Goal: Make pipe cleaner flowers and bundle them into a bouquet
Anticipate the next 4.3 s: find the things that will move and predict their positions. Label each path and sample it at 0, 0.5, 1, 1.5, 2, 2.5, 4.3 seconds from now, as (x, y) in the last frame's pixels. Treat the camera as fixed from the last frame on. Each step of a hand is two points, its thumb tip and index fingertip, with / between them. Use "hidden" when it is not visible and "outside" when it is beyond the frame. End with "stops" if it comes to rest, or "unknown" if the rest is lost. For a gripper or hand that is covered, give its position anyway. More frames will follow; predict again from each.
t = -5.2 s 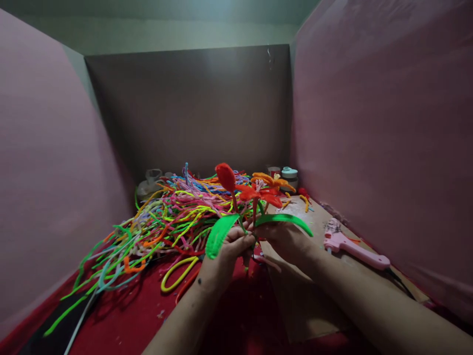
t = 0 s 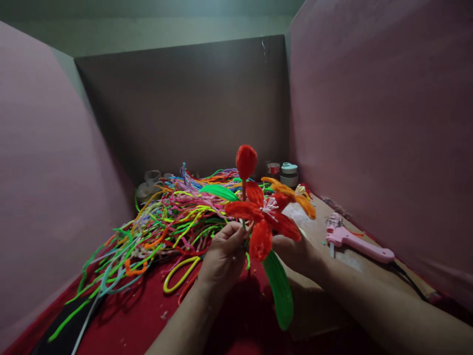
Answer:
red pipe cleaner flower bud with leaf: (245, 172) (261, 171) (281, 169) (267, 170) (256, 172) (241, 167) (233, 185)
red pipe cleaner lily with leaf: hidden hidden (201, 245) (220, 187) (211, 180) (230, 188) (222, 205)
orange pipe cleaner lily with leaf: hidden (282, 183) (291, 181) (288, 180) (289, 183) (285, 186) (258, 195)

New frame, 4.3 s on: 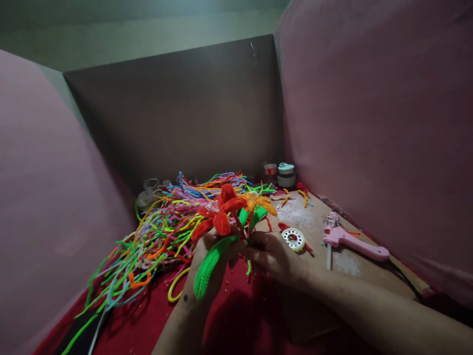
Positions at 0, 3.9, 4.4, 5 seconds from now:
red pipe cleaner flower bud with leaf: (228, 194) (195, 214) (217, 191) (225, 193)
red pipe cleaner lily with leaf: (220, 215) (190, 274) (199, 225) (202, 225)
orange pipe cleaner lily with leaf: (253, 202) (245, 198) (261, 192) (256, 200)
right hand: (244, 252)/(244, 256) (243, 265)/(248, 273) (244, 247)/(249, 257) (242, 253)/(250, 261)

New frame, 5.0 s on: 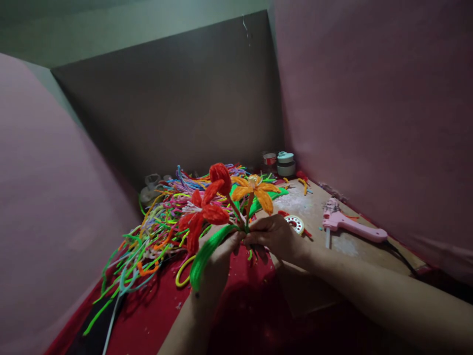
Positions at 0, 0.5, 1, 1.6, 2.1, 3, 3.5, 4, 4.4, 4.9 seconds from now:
red pipe cleaner flower bud with leaf: (222, 183) (216, 183) (206, 182) (209, 180) (205, 181) (193, 181) (202, 180) (187, 182) (181, 183) (187, 182)
red pipe cleaner lily with leaf: (201, 215) (200, 208) (187, 212) (198, 210) (196, 208) (173, 209) (182, 208) (164, 220) (157, 225) (162, 219)
orange pipe cleaner lily with leaf: (253, 189) (246, 185) (239, 186) (243, 182) (240, 181) (221, 174) (232, 178) (219, 174) (212, 174) (218, 173)
yellow tape roll with white core: (293, 224) (293, 224) (293, 224) (293, 224) (293, 224) (292, 228) (290, 221) (256, 217) (242, 226) (249, 226)
left hand: (239, 230)/(240, 244) (245, 232)/(244, 239) (239, 227)/(236, 244) (240, 227)/(237, 240) (240, 227)/(238, 235) (234, 222)/(236, 222) (239, 226)/(238, 225) (236, 227)/(240, 229) (228, 224)/(233, 225) (232, 224)/(237, 223)
right hand: (241, 240)/(249, 247) (242, 238)/(252, 247) (236, 242)/(242, 254) (238, 235)/(240, 247) (235, 240)/(240, 253) (287, 222)/(282, 218) (293, 229)/(277, 211) (263, 224)/(251, 204) (247, 232)/(233, 218) (252, 233)/(239, 219)

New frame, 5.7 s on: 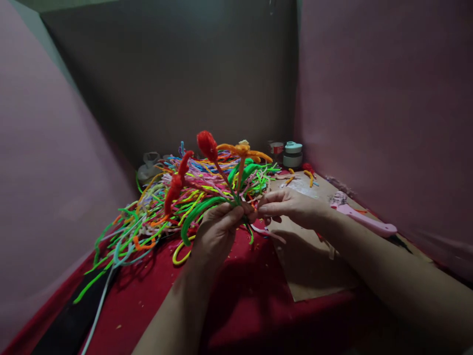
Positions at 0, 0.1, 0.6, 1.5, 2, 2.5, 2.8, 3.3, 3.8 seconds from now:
red pipe cleaner flower bud with leaf: (210, 152) (207, 153) (243, 148) (257, 145) (272, 143) (280, 145) (278, 151) (283, 143) (310, 149)
red pipe cleaner lily with leaf: (178, 181) (178, 182) (228, 165) (234, 168) (243, 163) (255, 161) (240, 153) (243, 150) (263, 155)
orange pipe cleaner lily with leaf: (244, 152) (240, 152) (266, 166) (279, 168) (290, 171) (301, 178) (303, 180) (315, 184) (345, 220)
left hand: (245, 207)/(249, 206) (244, 206)/(248, 205) (262, 213)/(260, 226) (261, 216)/(263, 229) (255, 207)/(255, 227) (256, 208)/(257, 223) (256, 207)/(261, 217) (259, 213)/(258, 230) (262, 226)/(267, 235)
right hand: (259, 212)/(259, 218) (262, 207)/(263, 213) (255, 208)/(258, 215) (254, 210)/(254, 219) (255, 206)/(255, 218) (254, 206)/(246, 204) (251, 210)/(245, 203) (260, 207)/(253, 209) (274, 189)/(265, 183)

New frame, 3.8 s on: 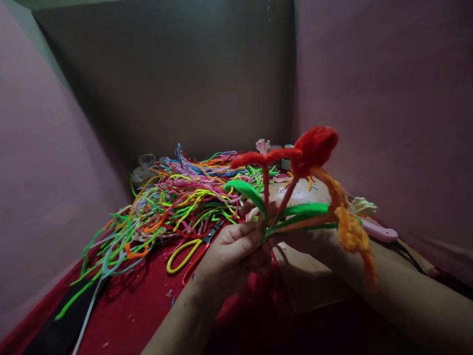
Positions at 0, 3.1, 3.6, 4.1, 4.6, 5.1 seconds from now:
red pipe cleaner flower bud with leaf: (312, 153) (251, 168) (252, 171) (246, 165) (269, 153) (281, 149)
red pipe cleaner lily with leaf: (264, 159) (278, 176) (278, 180) (276, 178) (289, 172) (307, 180)
orange pipe cleaner lily with leaf: (350, 227) (221, 201) (216, 191) (225, 181) (244, 164) (246, 161)
right hand: (274, 194)/(265, 187) (249, 219)/(240, 224) (250, 222)/(243, 230) (252, 229)/(247, 229) (258, 207)/(256, 219) (259, 216)/(254, 224)

